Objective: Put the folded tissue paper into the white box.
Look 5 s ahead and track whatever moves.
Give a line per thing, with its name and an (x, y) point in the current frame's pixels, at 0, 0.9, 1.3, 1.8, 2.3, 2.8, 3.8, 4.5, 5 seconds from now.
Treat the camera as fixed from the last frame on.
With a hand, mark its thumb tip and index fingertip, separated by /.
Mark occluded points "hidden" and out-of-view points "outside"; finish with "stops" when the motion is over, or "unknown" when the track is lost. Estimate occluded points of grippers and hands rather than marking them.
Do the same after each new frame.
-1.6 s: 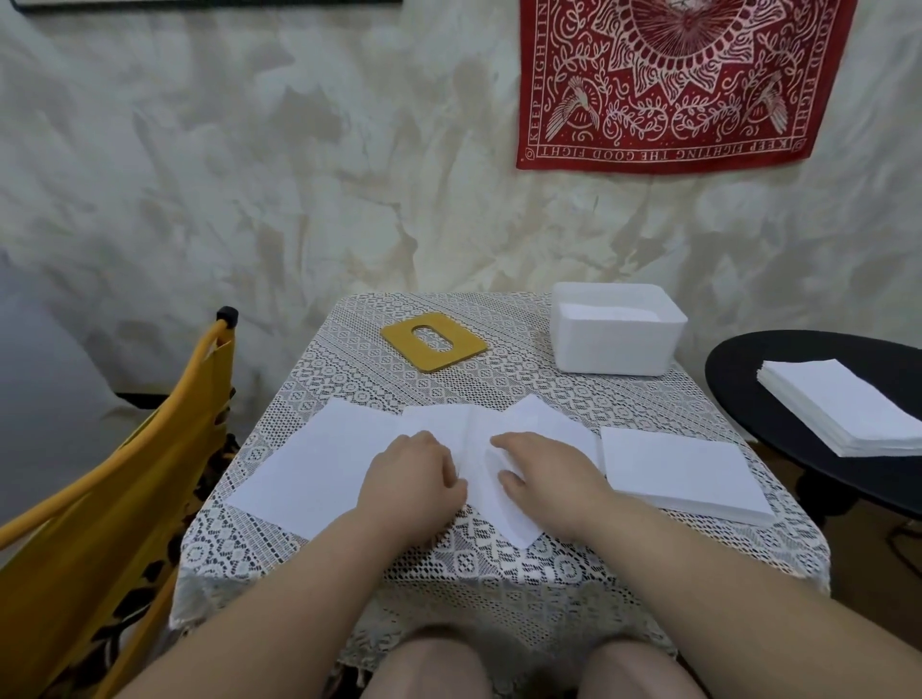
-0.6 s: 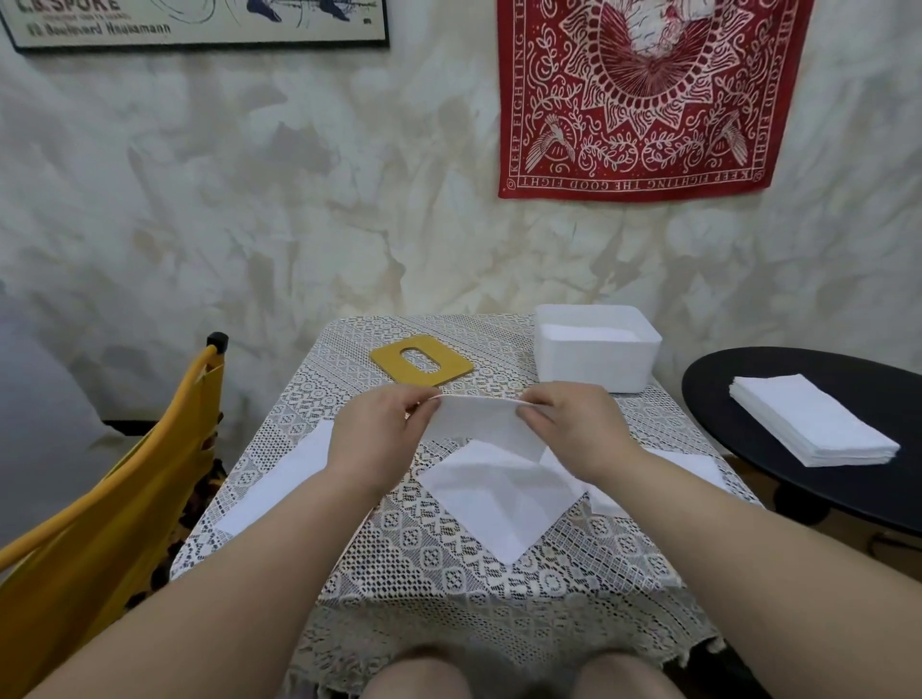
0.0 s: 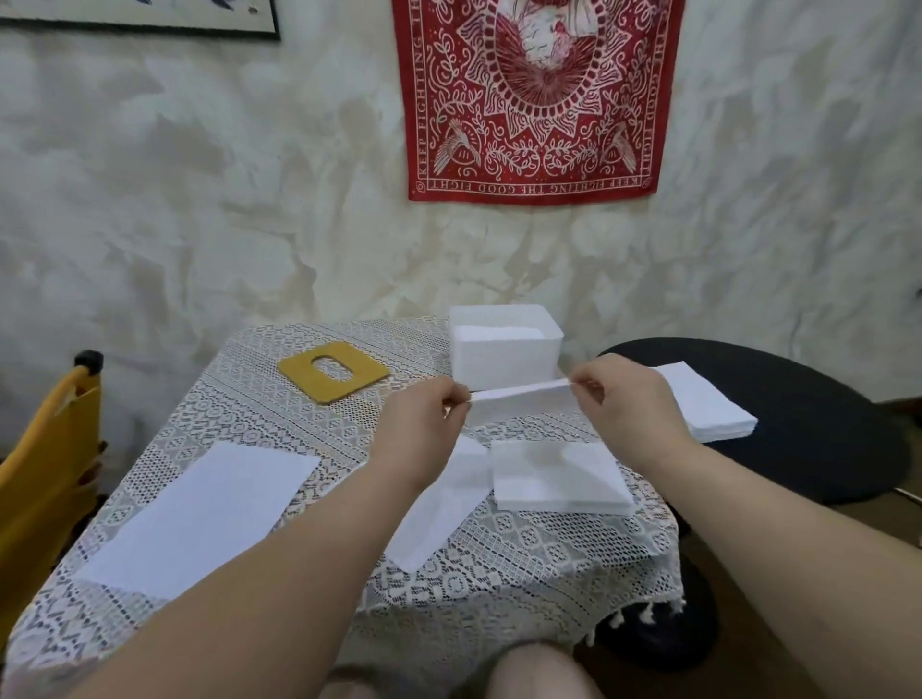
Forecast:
white tissue sheet: (521, 402) (563, 474) (563, 472) (563, 470) (558, 465) (560, 463) (547, 465) (554, 467) (563, 468)
left hand: (463, 400)/(468, 397) (521, 495)/(501, 459) (515, 492)/(501, 466) (510, 489)/(504, 473) (510, 484)/(497, 474) (492, 482)/(496, 459) (514, 488)/(502, 452) (516, 491)/(509, 465) (380, 467)/(376, 447)
right hand: (577, 382)/(570, 380) (593, 501)/(604, 470) (591, 493)/(613, 459) (589, 492)/(615, 472) (582, 496)/(597, 452) (519, 489)/(513, 453) (533, 491)/(540, 444) (554, 492)/(558, 452) (434, 486)/(445, 456)

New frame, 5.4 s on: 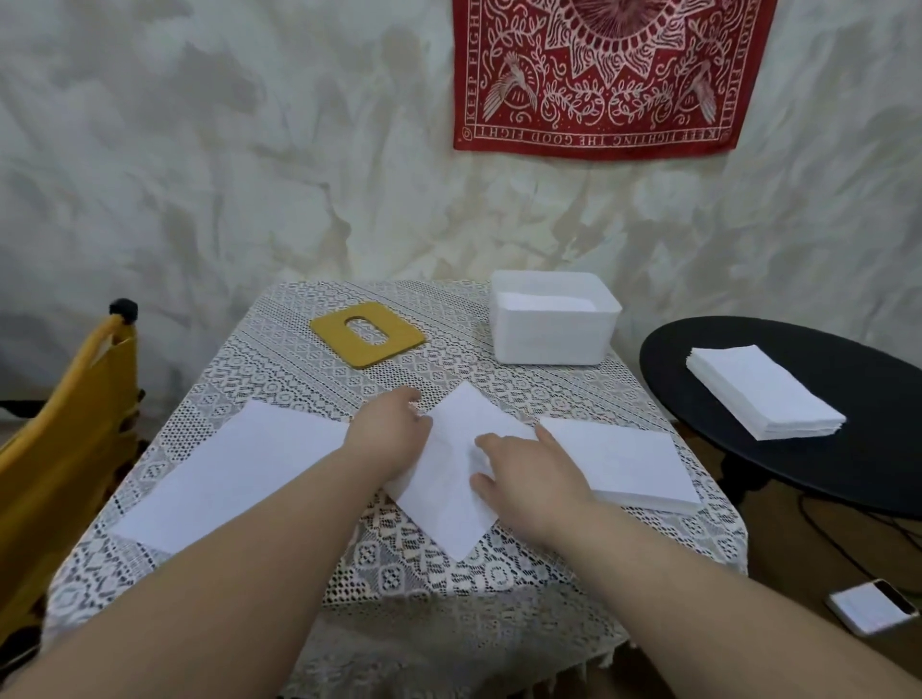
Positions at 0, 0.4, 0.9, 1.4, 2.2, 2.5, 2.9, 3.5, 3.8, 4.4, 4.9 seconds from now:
white tissue sheet: (454, 468) (446, 459) (409, 471) (440, 460) (626, 382) (639, 456) (637, 465) (632, 467) (630, 465) (627, 462) (606, 459)
left hand: (422, 411)/(416, 386) (413, 402)/(425, 387) (387, 387)/(400, 354) (415, 376)/(421, 375) (531, 359)/(534, 358) (556, 460)/(561, 454) (558, 479)/(557, 469) (563, 485)/(546, 457) (562, 483)/(547, 457) (560, 469)/(551, 439) (585, 473)/(565, 419)
right hand: (477, 464)/(480, 443) (461, 447)/(467, 412) (432, 415)/(434, 383) (445, 400)/(445, 402) (675, 356)/(669, 360) (692, 470)/(678, 456) (687, 499)/(678, 484) (664, 501)/(678, 475) (663, 495)/(677, 470) (662, 478)/(674, 444) (608, 485)/(629, 430)

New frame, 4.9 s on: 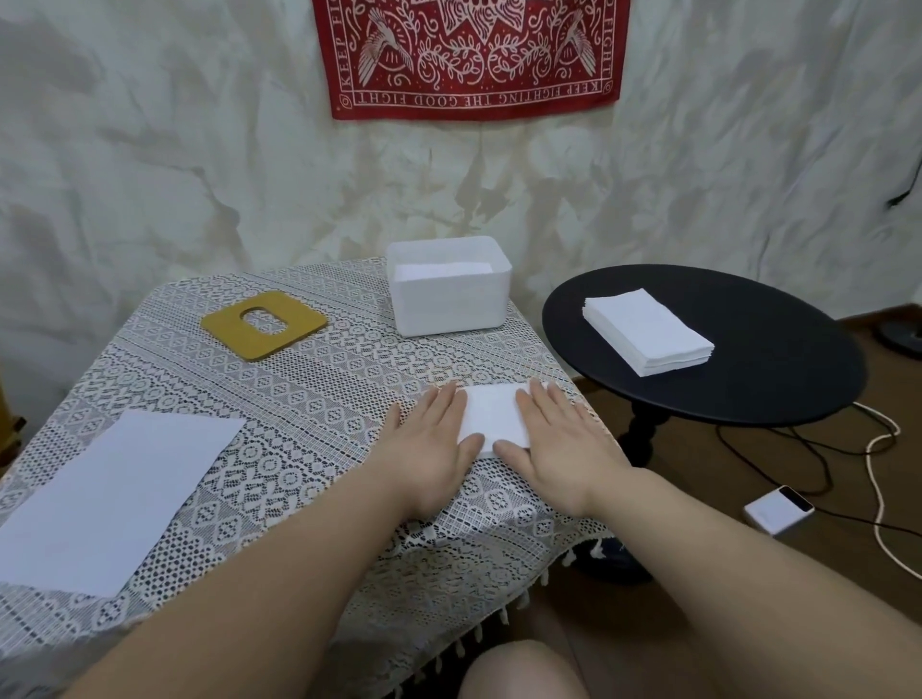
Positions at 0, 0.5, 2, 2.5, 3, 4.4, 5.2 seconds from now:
white tissue sheet: (112, 497) (112, 497) (146, 495) (198, 462) (273, 447) (290, 440) (482, 317)
left hand: (476, 432)/(459, 383) (438, 418)/(412, 367) (106, 452)/(77, 428) (97, 442)/(113, 420) (165, 424)/(190, 413) (234, 411)/(236, 415) (419, 334)/(421, 326)
right hand: (499, 439)/(521, 384) (473, 424)/(491, 363) (206, 439)/(216, 408) (281, 382)/(270, 389) (320, 409)/(340, 424) (335, 404)/(332, 391) (550, 322)/(537, 317)

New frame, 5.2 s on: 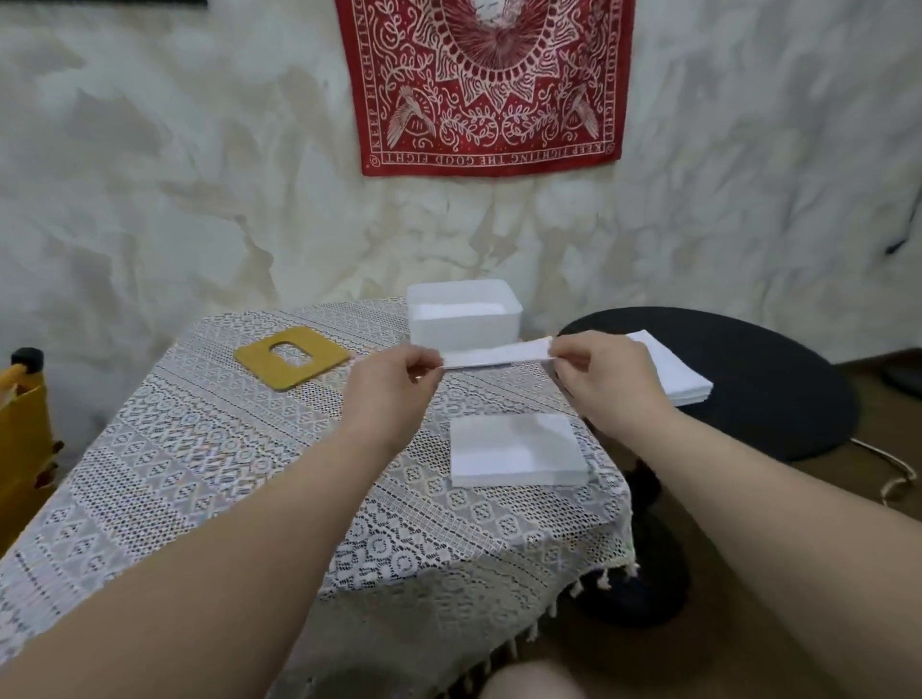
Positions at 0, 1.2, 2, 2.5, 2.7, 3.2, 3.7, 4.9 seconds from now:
white tissue sheet: (496, 355) (508, 439) hidden hidden hidden hidden hidden hidden
stack of white tissues: (516, 451) (508, 449) (501, 443) (492, 404) (452, 397) (387, 428) stops
left hand: (439, 369)/(441, 361) (481, 475)/(475, 452) (480, 467)/(473, 451) (459, 389)/(428, 396) (445, 387)/(449, 397) (356, 414)/(370, 390) (357, 405)/(362, 372) (361, 397)/(368, 387)
right hand: (557, 360)/(545, 355) (519, 475)/(520, 458) (509, 463)/(520, 456) (495, 419)/(507, 418) (431, 420)/(440, 412) (407, 421)/(395, 382) (411, 399)/(394, 382) (409, 408)/(396, 391)

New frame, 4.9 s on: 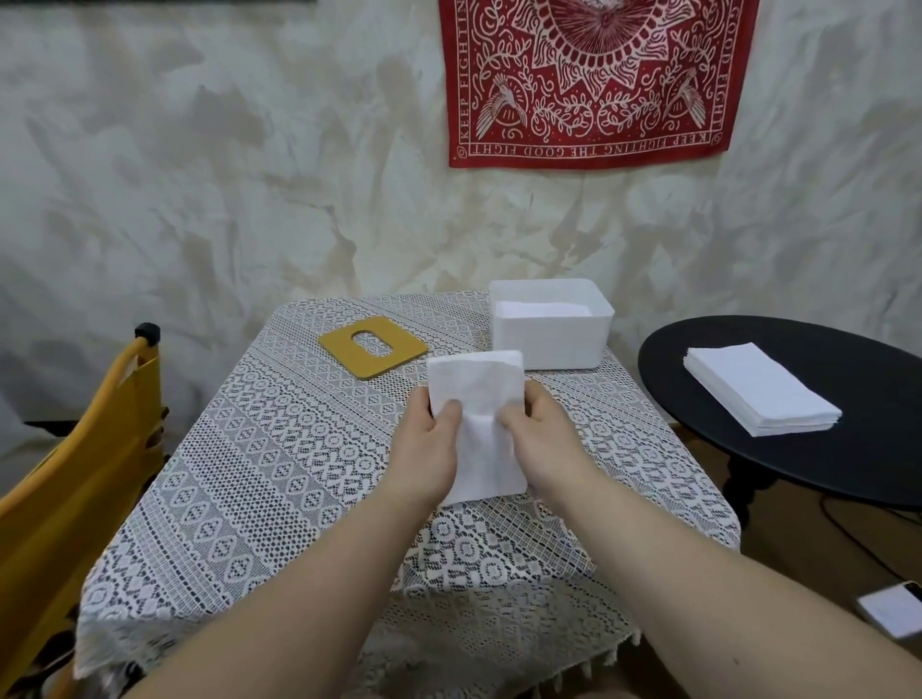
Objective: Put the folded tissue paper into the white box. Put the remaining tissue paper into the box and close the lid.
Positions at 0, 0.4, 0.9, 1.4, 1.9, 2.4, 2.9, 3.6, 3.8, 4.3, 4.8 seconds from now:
stack of white tissues: (478, 425) (482, 404) (479, 354) (470, 363) (449, 363) (410, 363) (445, 336) (482, 340) (476, 360) stops
white plastic box: (549, 324) (549, 324) (548, 319) (550, 336) (536, 362) (508, 378) (492, 406) (492, 406) (492, 410) (494, 405) (493, 397)
left hand: (454, 395)/(462, 386) (461, 393)/(459, 392) (467, 338)/(463, 339) (457, 349)/(458, 349) (435, 346)/(437, 350) (389, 347)/(392, 348) (416, 322)/(424, 327) (425, 323)/(440, 337) (417, 337)/(424, 334) (430, 349)/(430, 337) (432, 365)/(432, 343)
right hand: (501, 410)/(487, 391) (507, 380)/(500, 373) (561, 338)/(556, 301) (540, 334)/(538, 320) (489, 362)/(494, 362) (472, 390)/(462, 389) (519, 313)/(494, 339) (512, 346)/(497, 341) (513, 356)/(496, 360) (512, 352)/(507, 341) (439, 394)/(453, 404)

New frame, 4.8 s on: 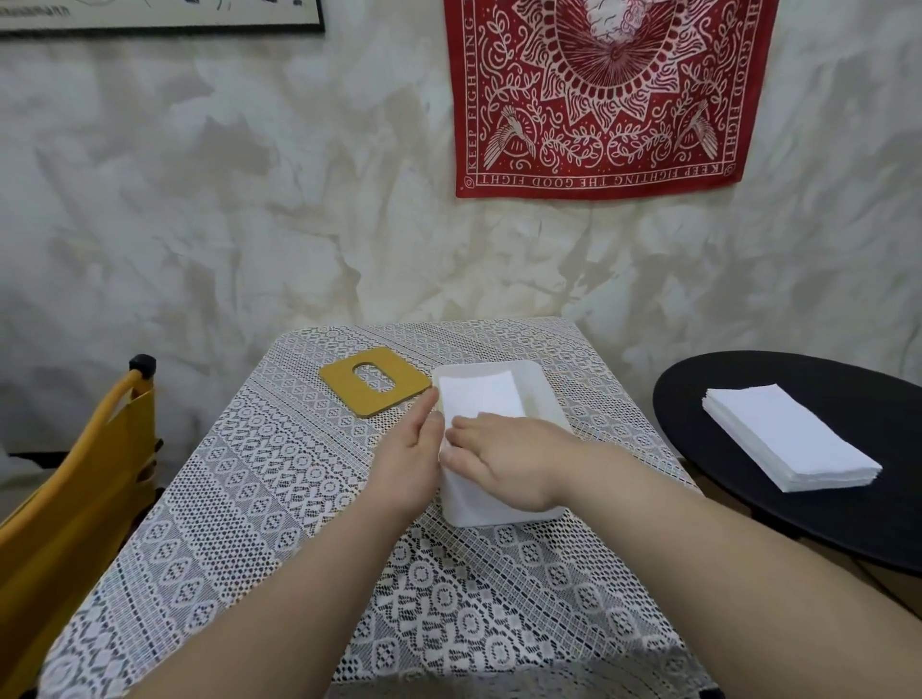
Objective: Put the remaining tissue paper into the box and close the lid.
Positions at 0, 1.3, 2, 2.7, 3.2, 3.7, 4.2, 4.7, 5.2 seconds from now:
stack of white tissues: (791, 432) (791, 432) (772, 420) (778, 420) (810, 394) (677, 414) (494, 530) stops
left hand: (435, 411)/(436, 385) (639, 431)/(634, 366) (712, 427)/(718, 397) (745, 421)/(735, 404) (793, 385)/(796, 392) (649, 405)/(652, 378) (471, 522)/(464, 479) (459, 486)/(467, 462) (458, 502)/(467, 467)
right hand: (442, 445)/(457, 452) (652, 459)/(649, 386) (759, 456)/(785, 445) (817, 438)/(827, 458) (844, 420)/(823, 404) (696, 435)/(685, 393) (525, 519)/(511, 491) (516, 510)/(496, 471) (510, 511)/(494, 475)

